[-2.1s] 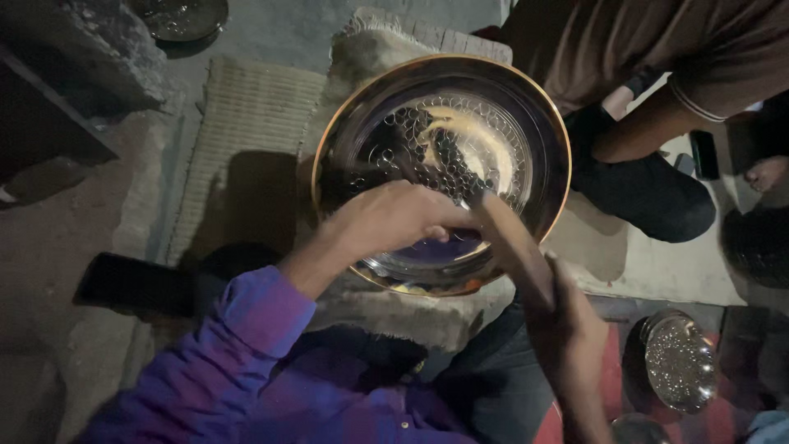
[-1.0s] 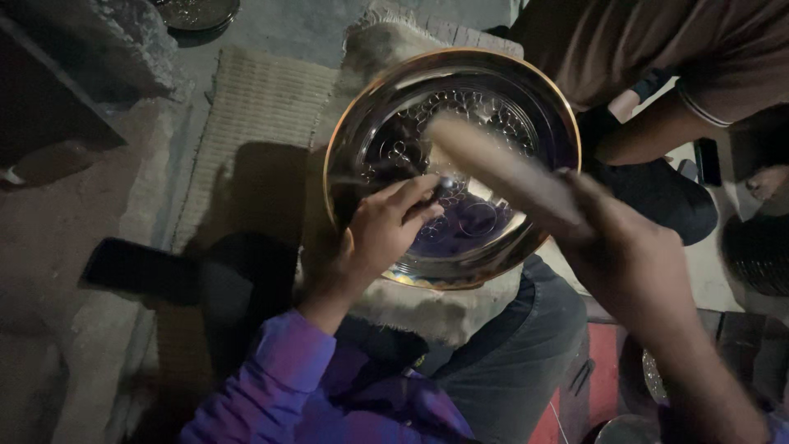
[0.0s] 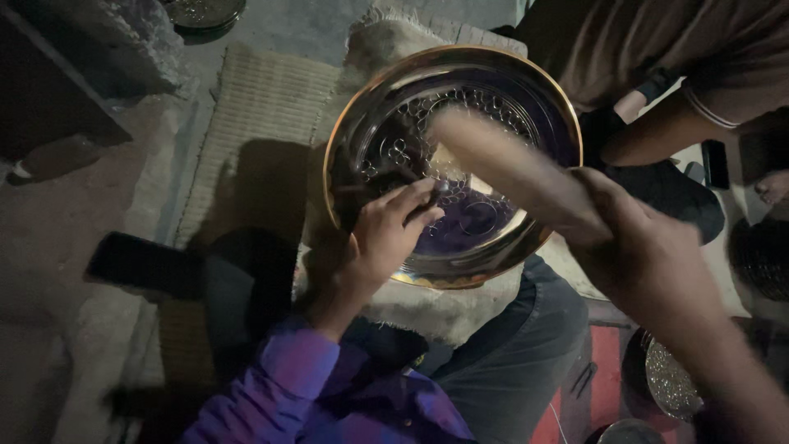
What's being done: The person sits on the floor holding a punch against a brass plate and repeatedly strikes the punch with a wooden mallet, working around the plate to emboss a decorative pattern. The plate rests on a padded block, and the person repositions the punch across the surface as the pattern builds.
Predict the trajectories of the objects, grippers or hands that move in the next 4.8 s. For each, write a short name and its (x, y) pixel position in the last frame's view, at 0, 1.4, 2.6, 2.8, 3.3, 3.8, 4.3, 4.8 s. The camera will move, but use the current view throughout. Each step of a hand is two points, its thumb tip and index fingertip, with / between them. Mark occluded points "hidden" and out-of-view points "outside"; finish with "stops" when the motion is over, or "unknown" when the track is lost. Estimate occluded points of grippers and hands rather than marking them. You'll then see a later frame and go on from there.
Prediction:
wooden mallet stick: (524, 176) (514, 221) (548, 221) (539, 226) (513, 205) (517, 205) (504, 196) (492, 200)
small metal punch: (434, 191) (455, 191) (423, 205) (417, 205) (414, 203) (415, 205) (416, 208) (414, 221)
left hand: (446, 212)/(440, 184) (455, 215)/(460, 174) (440, 218)/(427, 193) (439, 217)/(426, 196) (436, 215)/(420, 194) (434, 216)/(420, 197) (436, 215)/(420, 200) (437, 219)/(423, 209)
right hand: (571, 230)/(573, 172) (544, 275)/(561, 232) (596, 269)/(601, 210) (587, 273)/(596, 214) (562, 250)/(566, 193) (563, 249)/(566, 193) (576, 230)/(570, 169) (582, 225)/(558, 171)

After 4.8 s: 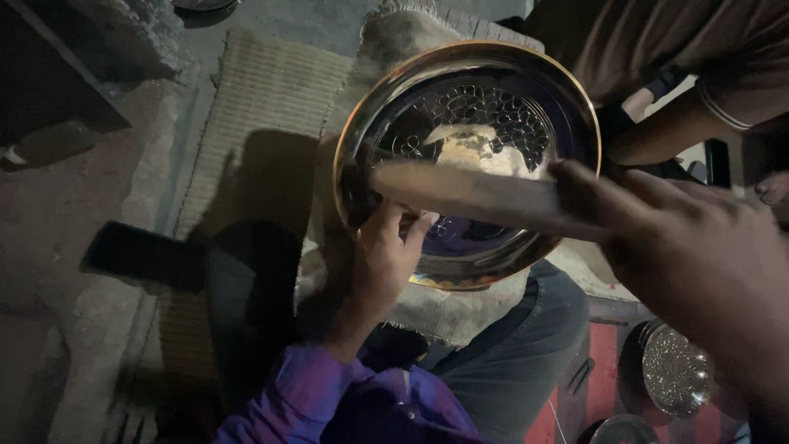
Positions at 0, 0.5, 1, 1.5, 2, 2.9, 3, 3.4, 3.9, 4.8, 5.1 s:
wooden mallet stick: (493, 200) (491, 208) (554, 195) (540, 244) (529, 269) (519, 207) (520, 192) (519, 177) (502, 188) (500, 218) (577, 272)
small metal punch: (409, 218) (407, 224) (453, 202) (466, 209) (476, 234) (435, 189) (435, 188) (437, 189) (427, 203) (372, 194) (438, 192)
left hand: (434, 217)/(419, 206) (433, 219)/(422, 202) (449, 223)/(455, 187) (453, 228)/(477, 200) (456, 230)/(494, 231) (440, 207)/(434, 171) (441, 209)/(439, 173) (443, 209)/(439, 182) (439, 211)/(432, 184) (412, 204)/(387, 180) (456, 214)/(461, 167)
right hand: (588, 232)/(565, 173) (604, 236)/(570, 177) (580, 249)/(580, 189) (567, 291)/(602, 257) (535, 317)/(566, 294) (559, 256)/(571, 211) (558, 241)/(578, 192) (565, 232)/(562, 173) (561, 225)/(561, 162) (602, 272)/(593, 202) (515, 350)/(552, 318)

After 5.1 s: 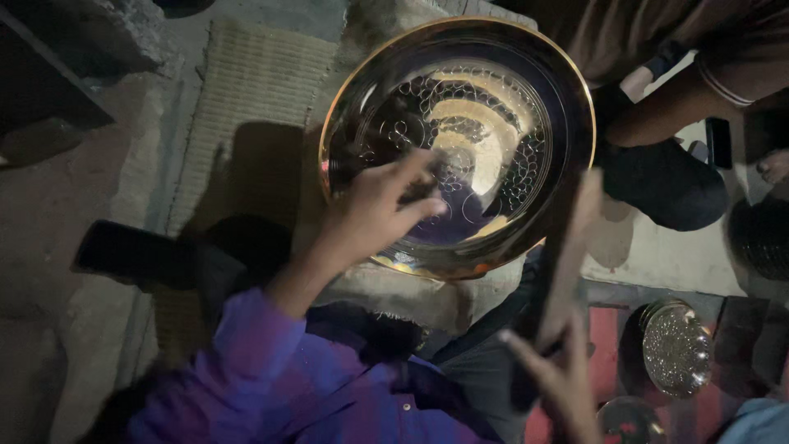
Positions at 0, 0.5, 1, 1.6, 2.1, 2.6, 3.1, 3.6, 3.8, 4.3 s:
wooden mallet stick: (570, 259) (516, 292) (512, 284) (496, 224) (471, 196) (516, 201) (526, 272) (512, 271) (553, 291) (508, 237)
small metal punch: (423, 185) (474, 241) (474, 248) (406, 201) (393, 205) (428, 197) (450, 224) (461, 228) (458, 228) (446, 206)
left hand: (443, 206)/(445, 159) (445, 245)/(486, 234) (448, 237)/(486, 244) (419, 215)/(406, 190) (412, 210)/(400, 188) (424, 211)/(436, 186) (426, 219)/(466, 216) (431, 230)/(470, 222) (435, 228)/(470, 224) (431, 219)/(456, 195)
right hand: (510, 340)/(547, 306) (479, 354)/(521, 313) (477, 338)/(521, 303) (507, 281)/(534, 233) (547, 235)/(533, 170) (536, 251)/(552, 191) (500, 300)/(544, 272) (481, 328)/(517, 290) (484, 313)/(537, 299) (519, 281)/(543, 251)

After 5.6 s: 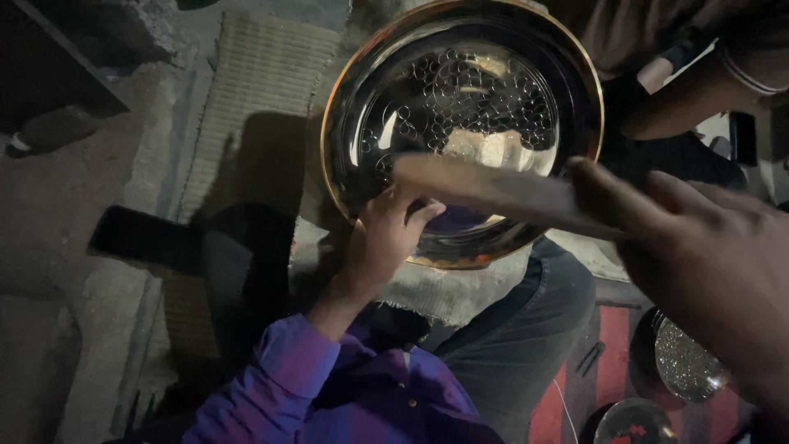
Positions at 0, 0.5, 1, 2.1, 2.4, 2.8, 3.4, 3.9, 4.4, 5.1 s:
wooden mallet stick: (508, 195) (522, 220) (559, 282) (539, 294) (549, 291) (572, 278) (535, 222) (495, 189) (512, 185) (559, 251)
small metal punch: (417, 206) (446, 210) (492, 245) (507, 251) (508, 254) (490, 225) (442, 209) (414, 197) (427, 189) (487, 206)
left hand: (442, 208)/(429, 188) (454, 218)/(476, 192) (472, 241)/(512, 239) (473, 240)/(516, 242) (478, 238)/(518, 245) (473, 235)/(503, 211) (455, 222)/(446, 193) (438, 200)/(429, 175) (441, 203)/(441, 178) (471, 211)/(509, 197)
right hand: (614, 237)/(586, 173) (581, 276)/(586, 222) (544, 329)/(579, 299) (504, 354)/(547, 320) (513, 348)/(565, 318) (561, 327)/(609, 293) (603, 282)/(595, 224) (598, 224)/(569, 167) (582, 222)/(573, 159) (536, 301)/(580, 263)

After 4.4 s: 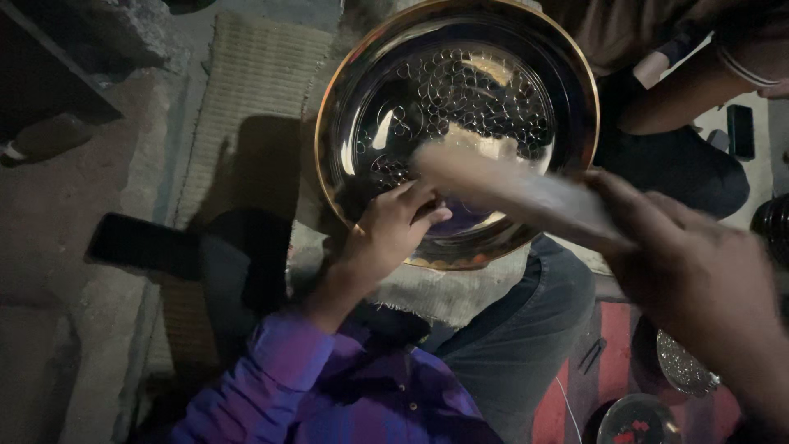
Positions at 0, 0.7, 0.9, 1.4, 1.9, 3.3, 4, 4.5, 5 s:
wooden mallet stick: (524, 197) (571, 262) (547, 257) (625, 271) (550, 227) (553, 205) (618, 254) (577, 265) (592, 254)
small metal punch: (432, 201) (496, 219) (496, 220) (499, 221) (470, 208) (446, 224) (513, 229) (539, 240) (517, 217)
left hand: (447, 215)/(446, 188) (480, 225)/(520, 210) (471, 228)/(513, 210) (476, 223)/(507, 215) (472, 223)/(488, 195) (473, 229)/(462, 205) (492, 242)/(527, 225) (510, 254)/(553, 229) (495, 235)/(536, 212)
right hand: (601, 236)/(590, 170) (548, 315)/(594, 275) (538, 316)/(579, 277) (561, 310)/(617, 278) (596, 294)/(614, 237) (671, 263)/(658, 177) (669, 329)/(688, 250) (583, 331)/(621, 292) (612, 317)/(650, 275)

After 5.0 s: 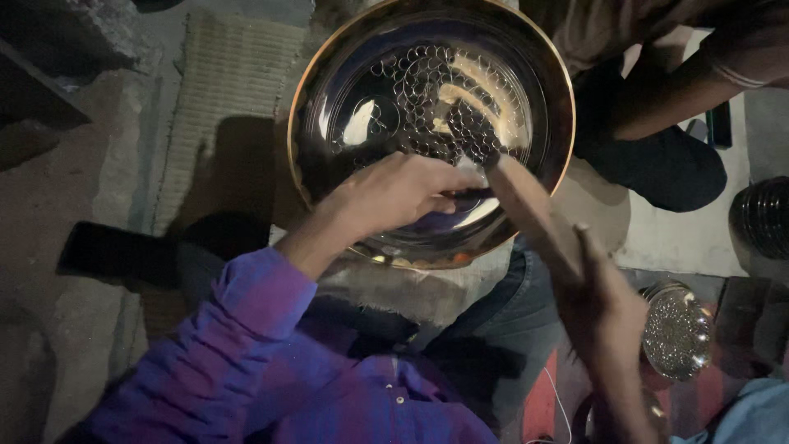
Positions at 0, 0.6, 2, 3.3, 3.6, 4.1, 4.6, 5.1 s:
wooden mallet stick: (538, 222) (513, 182) (478, 185) (531, 214) (544, 216) (595, 145) (497, 178) (483, 161)
small metal punch: (466, 189) (431, 181) (401, 208) (475, 199) (478, 200) (442, 175) (404, 190) (391, 183)
left hand: (447, 206)/(483, 185) (440, 195)/(441, 164) (426, 197)/(410, 180) (454, 212)/(490, 190) (452, 206)/(489, 188) (438, 194)/(443, 168) (424, 196)/(414, 178) (419, 191)/(404, 179)
right hand: (557, 276)/(583, 236) (590, 237)/(585, 177) (602, 194)/(556, 143) (546, 284)/(577, 241) (548, 273)/(582, 236) (580, 230)/(628, 158) (597, 217)/(573, 153) (601, 192)/(564, 140)

